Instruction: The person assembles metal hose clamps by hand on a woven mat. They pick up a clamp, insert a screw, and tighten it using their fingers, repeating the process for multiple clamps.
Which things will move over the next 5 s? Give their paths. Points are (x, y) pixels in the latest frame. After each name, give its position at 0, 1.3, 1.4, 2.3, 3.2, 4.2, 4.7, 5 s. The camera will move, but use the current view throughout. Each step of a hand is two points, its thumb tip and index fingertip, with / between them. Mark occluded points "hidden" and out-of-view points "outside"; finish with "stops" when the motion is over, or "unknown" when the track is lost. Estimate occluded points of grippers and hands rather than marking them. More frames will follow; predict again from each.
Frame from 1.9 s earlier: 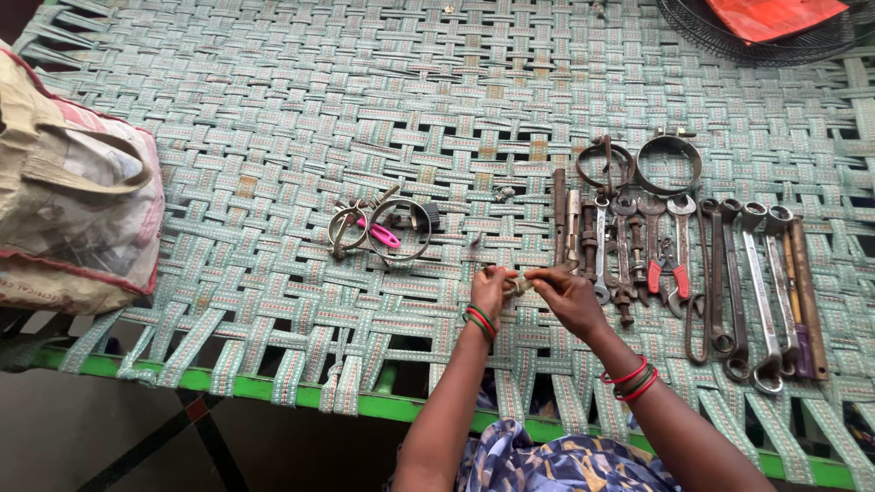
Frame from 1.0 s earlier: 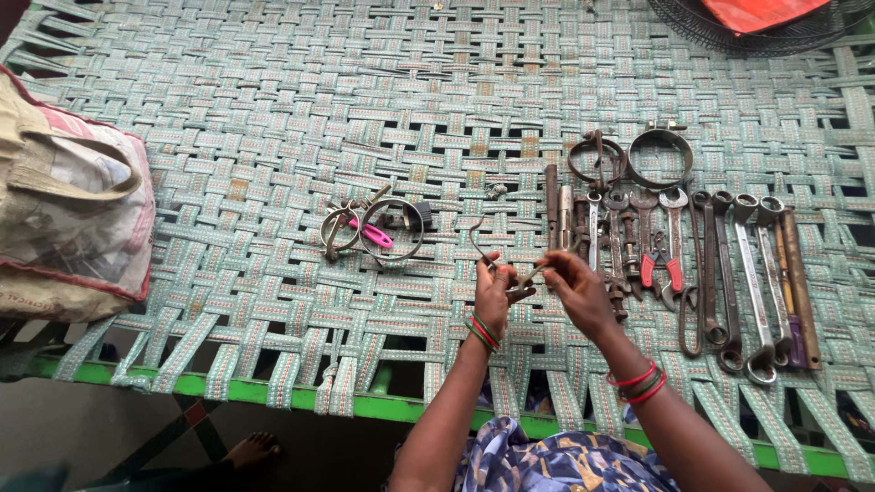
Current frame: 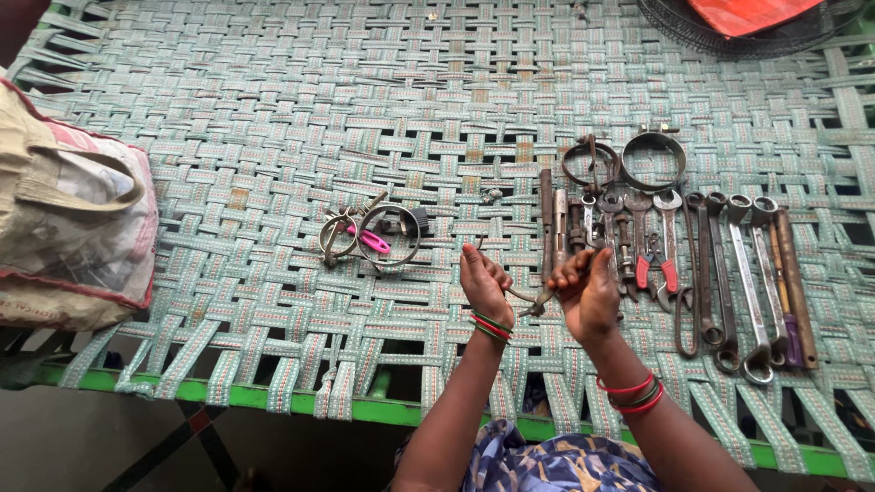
rusty hinged two-piece metal clamp: (536, 301) (567, 303) (562, 305) (557, 308) (563, 321) (552, 340) (552, 325) (575, 305)
left hand: (461, 247)/(483, 261) (537, 275)/(555, 306) (518, 265)/(537, 294) (507, 247)/(510, 271) (509, 254)/(514, 283) (541, 251)/(565, 251) (548, 253)/(569, 245) (573, 339)/(585, 246)
right hand: (612, 251)/(582, 267) (642, 248)/(615, 272) (645, 249)/(617, 279) (632, 252)/(608, 266) (631, 261)/(594, 271) (583, 400)/(581, 260) (564, 376)/(585, 260) (576, 357)/(608, 260)

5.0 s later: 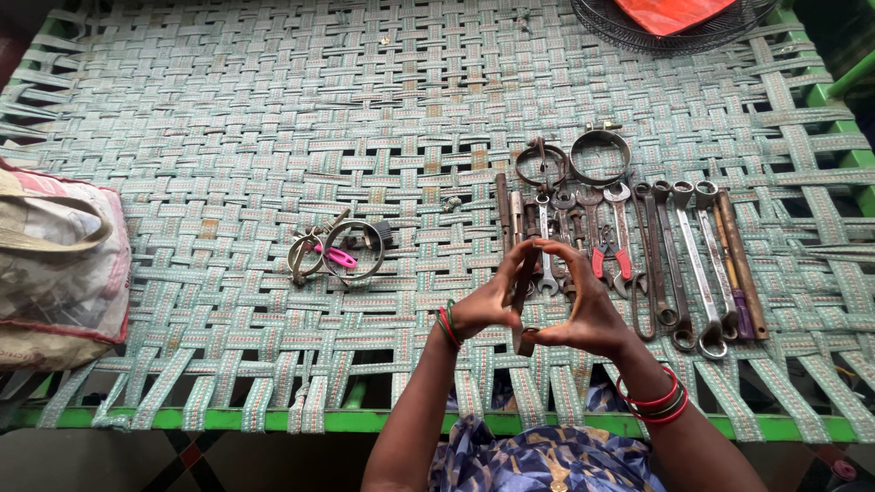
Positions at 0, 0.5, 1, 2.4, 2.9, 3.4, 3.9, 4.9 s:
rusty hinged two-piece metal clamp: (521, 292) (522, 290) (523, 292) (519, 305) (504, 296) (522, 290) (522, 292) (543, 292)
left hand: (516, 323)/(530, 236) (541, 349)/(535, 240) (542, 350)/(533, 254) (543, 341)/(523, 254) (513, 276)/(468, 238) (500, 265)/(501, 240) (508, 266)/(517, 260) (548, 307)/(533, 244)
right hand: (526, 341)/(546, 246) (535, 335)/(559, 268) (537, 335)/(552, 269) (539, 332)/(540, 254) (547, 271)/(532, 287) (615, 230)/(603, 256) (608, 238)/(608, 273) (647, 227)/(622, 256)

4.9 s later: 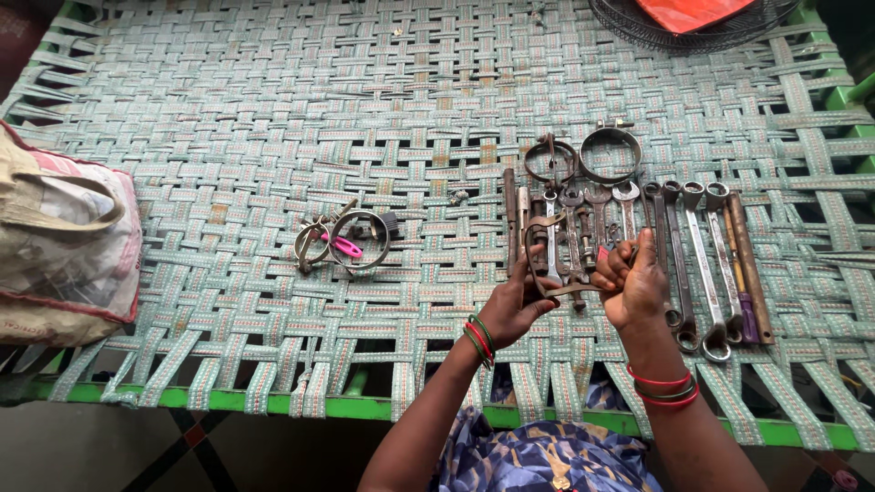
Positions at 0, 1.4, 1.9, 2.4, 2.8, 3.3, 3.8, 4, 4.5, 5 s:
rusty hinged two-piece metal clamp: (547, 290) (534, 274) (536, 274) stops
left hand: (551, 305)/(539, 241) (540, 283)/(522, 246) (536, 294)/(522, 245) (537, 284)/(523, 249) (533, 288)/(522, 247) (533, 290)/(528, 249) (531, 281)/(520, 249) (531, 285)/(521, 251) (531, 295)/(520, 249) (532, 292)/(525, 254)
right hand: (655, 229)/(629, 257) (622, 240)/(602, 247) (615, 244)/(596, 248) (622, 244)/(602, 249) (623, 244)/(604, 250) (623, 243)/(604, 254) (614, 243)/(596, 256) (611, 245)/(593, 258) (616, 244)/(602, 258) (633, 244)/(604, 262)

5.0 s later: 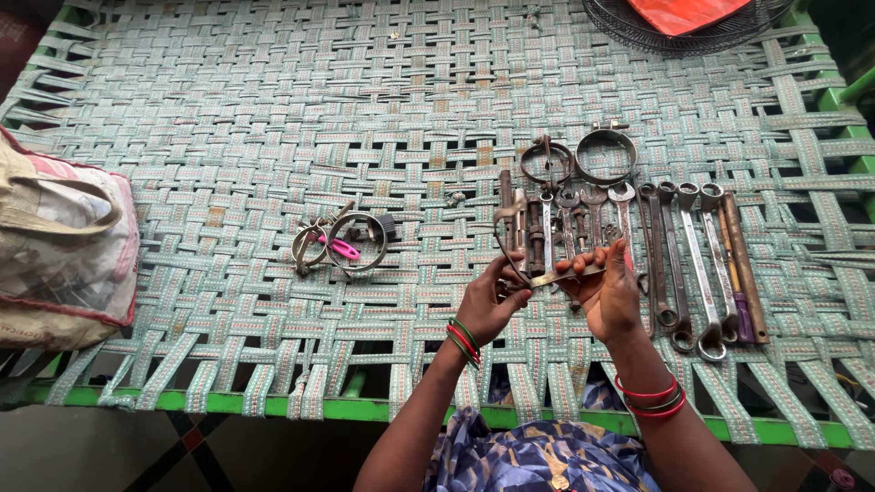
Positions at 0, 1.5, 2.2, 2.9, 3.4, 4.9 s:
rusty hinged two-piece metal clamp: (535, 282) (524, 284) (520, 288) (532, 249) (522, 225) (478, 244)
left hand: (529, 293)/(522, 255) (496, 258)/(502, 246) (491, 269)/(487, 247) (487, 275)/(475, 253) (463, 250)/(473, 251) (469, 243)/(464, 240)
right hand: (628, 244)/(600, 263) (601, 250)/(580, 265) (587, 256)/(570, 271) (613, 235)/(593, 240) (596, 210)/(577, 212) (489, 261)/(500, 247)

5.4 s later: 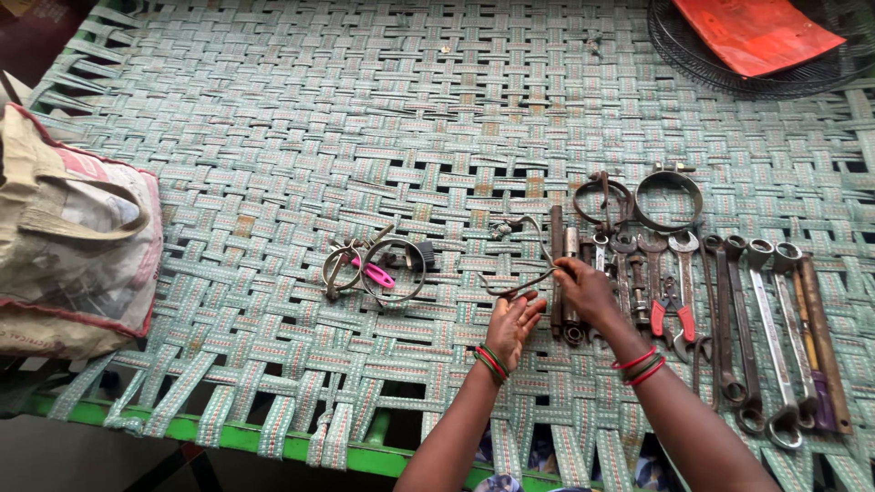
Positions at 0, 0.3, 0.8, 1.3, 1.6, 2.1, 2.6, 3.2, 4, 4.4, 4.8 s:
rusty hinged two-piece metal clamp: (547, 271) (559, 267) (564, 245) (594, 180) (589, 188) (587, 211) stops
large silver ring hose clamp with bolt: (394, 269) (394, 269) (394, 269) (394, 269) (394, 269) (394, 269) (392, 272) (474, 285) (493, 305) (493, 309) (494, 314)
left hand: (521, 296)/(522, 291) (524, 301)/(519, 294) (530, 296)/(509, 273) (518, 296)/(510, 273) (521, 300)/(516, 278) (510, 307)/(510, 295) (433, 290)/(414, 270) (481, 318)/(493, 303) (505, 318)/(469, 286) (472, 316)/(462, 285) (474, 314)/(461, 286)
right hand: (557, 275)/(557, 267) (569, 269)/(571, 259) (582, 246)/(580, 239) (607, 186)/(614, 183) (592, 202)/(602, 191) (511, 301)/(512, 290) (504, 314)/(504, 305) (519, 303)/(518, 297) (532, 306)/(527, 288) (523, 303)/(526, 292) (523, 307)/(520, 286)

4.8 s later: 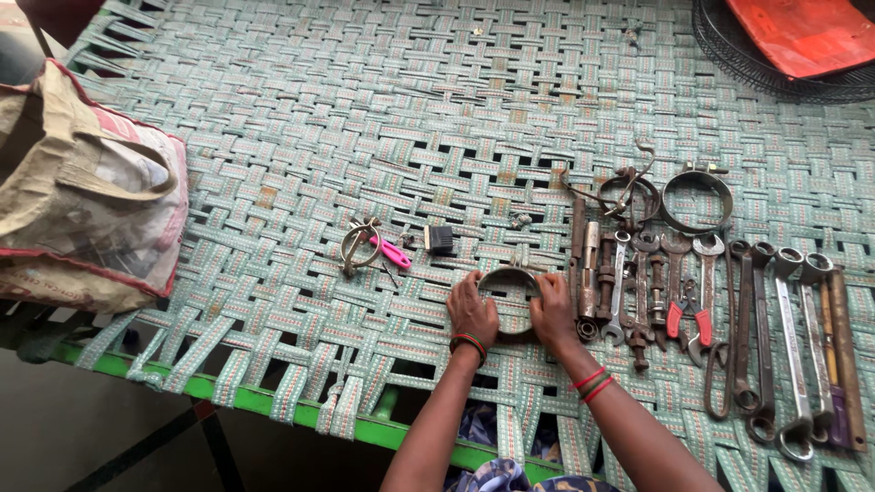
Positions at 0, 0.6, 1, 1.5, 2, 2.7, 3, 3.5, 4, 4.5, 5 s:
large silver ring hose clamp with bolt: (509, 302) (514, 303) (540, 315) (548, 318) (558, 325) (558, 326) (559, 326) (560, 329) stops
left hand: (489, 301)/(478, 272) (505, 287)/(492, 264) (542, 296)/(535, 274) (548, 312)/(546, 283) (555, 319)/(561, 290) (556, 322)/(564, 292) (555, 322)/(564, 293) (559, 325)/(566, 297) (558, 326)/(570, 293) (560, 330)/(568, 292) (575, 331)/(564, 298)
right hand: (539, 298)/(538, 276) (539, 300)/(530, 278) (557, 302)/(566, 290) (557, 310)/(552, 289) (566, 318)/(564, 298) (566, 321)/(563, 304) (570, 316)/(566, 304) (568, 325)/(570, 304) (569, 324)/(567, 305) (570, 331)/(569, 316) (574, 332)/(574, 309)

